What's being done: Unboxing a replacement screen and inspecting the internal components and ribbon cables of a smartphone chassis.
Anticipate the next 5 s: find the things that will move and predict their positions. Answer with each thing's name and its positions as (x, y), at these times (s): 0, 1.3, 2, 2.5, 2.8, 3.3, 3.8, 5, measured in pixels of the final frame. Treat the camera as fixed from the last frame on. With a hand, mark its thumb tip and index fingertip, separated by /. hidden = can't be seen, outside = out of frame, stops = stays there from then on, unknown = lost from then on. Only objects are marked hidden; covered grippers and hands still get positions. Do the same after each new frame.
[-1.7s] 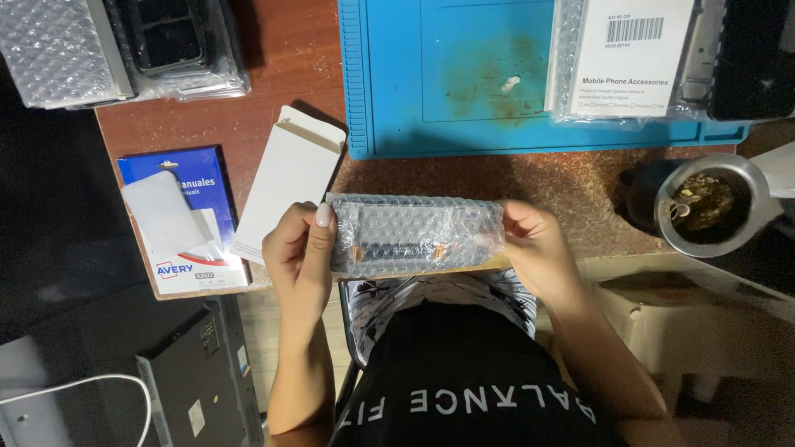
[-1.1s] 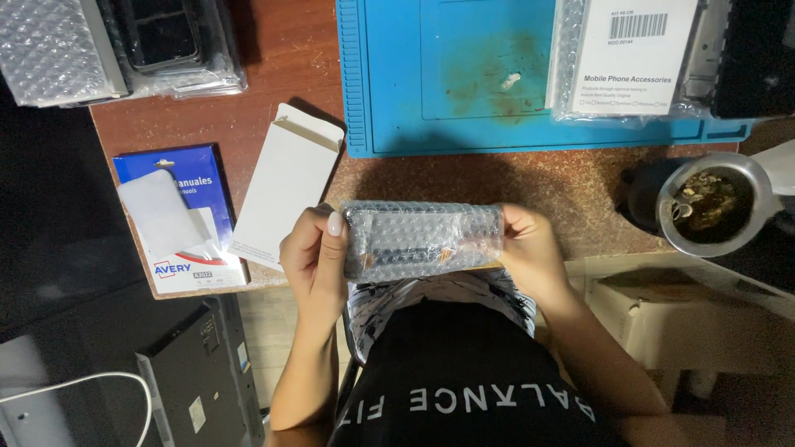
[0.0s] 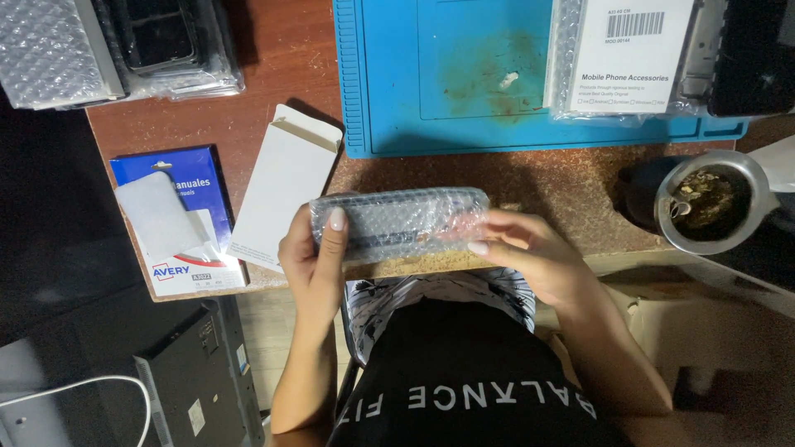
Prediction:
replacement phone screen assembly with ribbon cable: (393, 226) (396, 229) (387, 235) (390, 227) (393, 226) (466, 196) (489, 167) (396, 101)
clear bubble wrap sleeve: (399, 225) (405, 229) (397, 235) (395, 227) (397, 227) (310, 214) (347, 217) (397, 213)
left hand: (334, 215)/(345, 212) (321, 219)/(343, 226) (288, 216)/(317, 228) (298, 204)/(323, 205) (298, 205)/(322, 201) (206, 206)/(237, 208) (293, 230)/(279, 211) (388, 208)/(391, 223)
right hand: (478, 251)/(463, 229) (501, 264)/(463, 249) (518, 259)/(480, 254) (459, 227)/(463, 209) (457, 221)/(465, 203) (535, 189)/(533, 174) (566, 179)/(559, 163) (561, 96)/(557, 86)

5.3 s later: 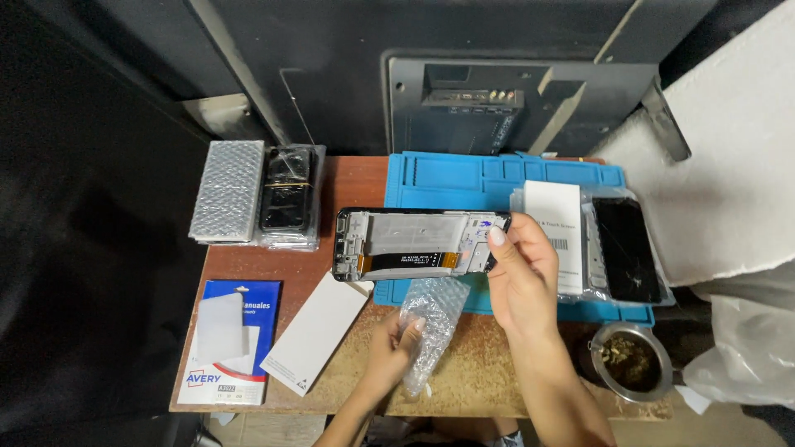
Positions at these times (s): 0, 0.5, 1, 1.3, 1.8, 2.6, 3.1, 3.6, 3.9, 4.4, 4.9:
replacement phone screen assembly with ribbon cable: (421, 245) (409, 224) (448, 239) (475, 228) (483, 207) (485, 217) (482, 208) (464, 191) (443, 180) (404, 159) (414, 161)
clear bubble wrap sleeve: (430, 329) (431, 310) (424, 326) stops
left hand: (423, 324)/(418, 344) (428, 298)/(424, 321) (381, 225)/(413, 227) (445, 193)/(485, 228) (429, 182)/(495, 212) (436, 209)/(478, 228) (434, 202)/(484, 215) (408, 185)/(448, 201) (392, 178)/(449, 181) (354, 150)/(450, 164) (350, 159)/(451, 165)
right hand: (497, 234)/(494, 222) (482, 203)/(481, 183) (469, 188)/(474, 172) (507, 164)/(513, 147) (508, 202)/(548, 163) (505, 217)/(525, 198) (500, 211)/(510, 210) (487, 206)/(485, 213) (479, 209)/(478, 226) (482, 292)/(492, 287) (501, 331)/(491, 300)

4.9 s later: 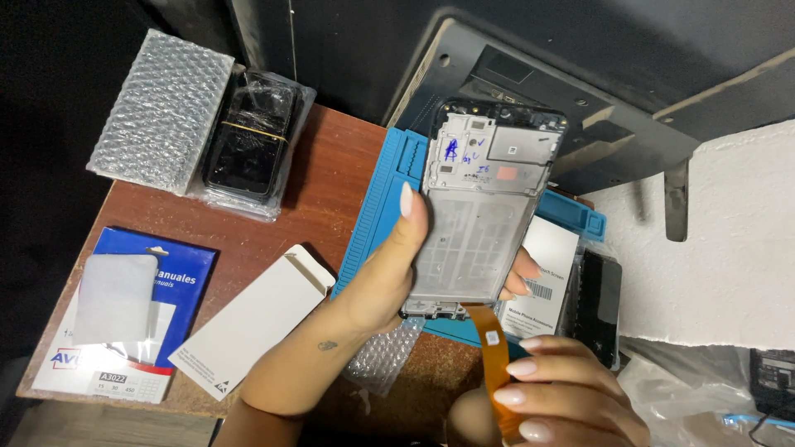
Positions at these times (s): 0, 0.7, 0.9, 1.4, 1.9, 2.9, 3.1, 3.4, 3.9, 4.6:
replacement phone screen assembly with ribbon cable: (482, 209) (493, 217) (496, 223) (497, 224) (491, 221) (506, 237) (510, 240) (517, 246) (531, 261) (548, 280)
left hand: (408, 193)/(530, 233) (411, 194)/(497, 197) (422, 185)/(530, 232) (427, 195)/(512, 221) (409, 202)/(488, 202) (440, 220)/(513, 227) (449, 225)/(522, 248) (458, 230)/(523, 246) (484, 261)/(528, 262) (519, 290)/(526, 301)
right hand: outside/(531, 425) outside/(548, 424) (527, 423)/(547, 439) outside/(563, 432) (540, 330)/(583, 297) (474, 306)/(499, 242) (477, 300)/(481, 250) (480, 297)/(487, 261) (501, 288)/(498, 265) (546, 288)/(523, 323)

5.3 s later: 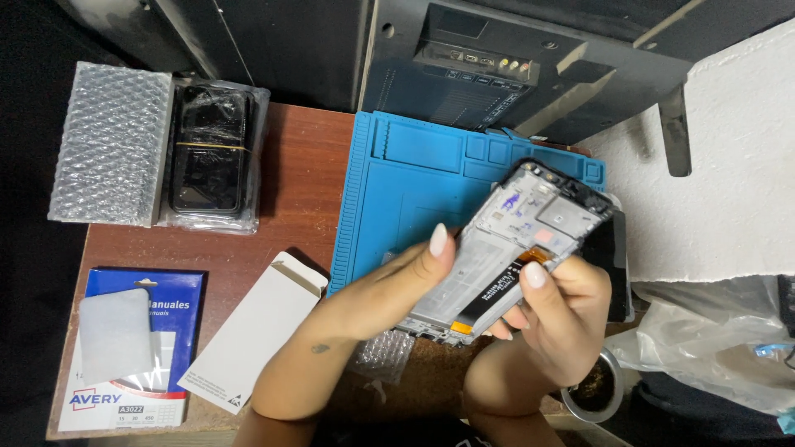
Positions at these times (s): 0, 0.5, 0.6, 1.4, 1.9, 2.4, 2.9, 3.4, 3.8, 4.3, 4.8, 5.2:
replacement phone screen assembly with ribbon cable: (503, 255) (539, 216) (540, 219) (440, 266) (448, 258) (448, 258) (451, 256) (445, 261) (450, 263) (450, 261) stops
left hand: (445, 235)/(515, 276) (447, 274)/(463, 205) (447, 261)/(455, 228) (414, 226)/(420, 188) (435, 235)/(448, 213) (431, 237)/(441, 213) (429, 240)/(444, 213) (426, 235)/(435, 218) (429, 242)/(440, 223) (427, 243)/(438, 227) (419, 238)/(428, 227) (418, 241)/(427, 229)
right hand: (534, 271)/(508, 294) (564, 247)/(578, 306) (562, 256)/(587, 313) (475, 289)/(474, 238) (474, 282)/(478, 237) (475, 290)/(478, 243) (476, 286)/(479, 250) (474, 297)/(473, 253) (474, 298)/(473, 257) (474, 293)/(480, 254) (468, 294)/(466, 245) (468, 294)/(469, 249)

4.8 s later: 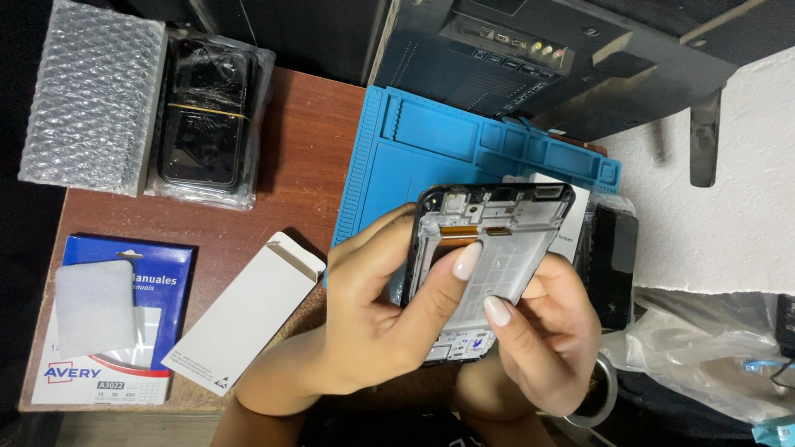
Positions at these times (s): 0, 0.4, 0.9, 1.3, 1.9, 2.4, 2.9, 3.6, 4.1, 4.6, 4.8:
replacement phone screen assembly with ribbon cable: (479, 269) (483, 273) (476, 269) (472, 267) (481, 270) (473, 270) (477, 271) (454, 258) (533, 220) (538, 233) (531, 233)
left hand: (467, 254)/(474, 239) (466, 258)/(473, 242) (461, 255)/(474, 236) (457, 252)/(470, 237) (462, 257)/(472, 237) (456, 256)/(466, 240) (458, 258)/(466, 246) (439, 243)/(446, 225) (508, 269)/(531, 259) (518, 287)/(534, 268) (510, 277)/(522, 266)
right hand: (497, 308)/(498, 254) (499, 309)/(502, 259) (499, 307)/(499, 248) (495, 301)/(491, 245) (498, 298)/(494, 249) (489, 303)/(485, 251) (492, 307)/(491, 255) (476, 310)/(472, 252) (513, 274)/(545, 236) (514, 286)/(548, 254) (509, 287)/(548, 256)

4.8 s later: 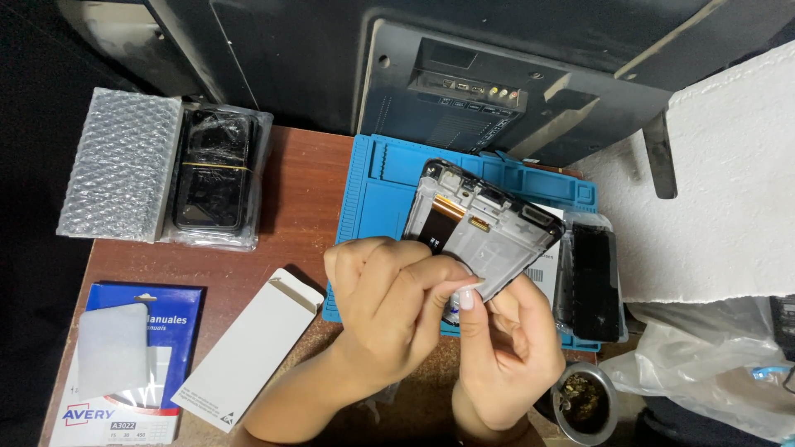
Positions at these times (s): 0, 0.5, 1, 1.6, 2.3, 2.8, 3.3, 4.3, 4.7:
replacement phone screen assembly with ribbon cable: (475, 245) (480, 248) (475, 247) (465, 250) (451, 253) (450, 249) (483, 244) (469, 240) (466, 238)
left hand: (447, 277)/(464, 271) (449, 277)/(451, 268) (440, 285)/(467, 278) (442, 281)/(453, 276) (425, 282)/(437, 274) (419, 274)/(429, 271) (479, 281)/(472, 267) (456, 270)/(445, 263) (453, 266)/(439, 263)
right hand: (469, 295)/(499, 265) (472, 300)/(496, 267) (470, 297)/(497, 269) (464, 301)/(489, 270) (452, 303)/(476, 273) (453, 302)/(476, 272) (480, 299)/(505, 268) (467, 292)/(495, 264) (463, 290)/(493, 265)

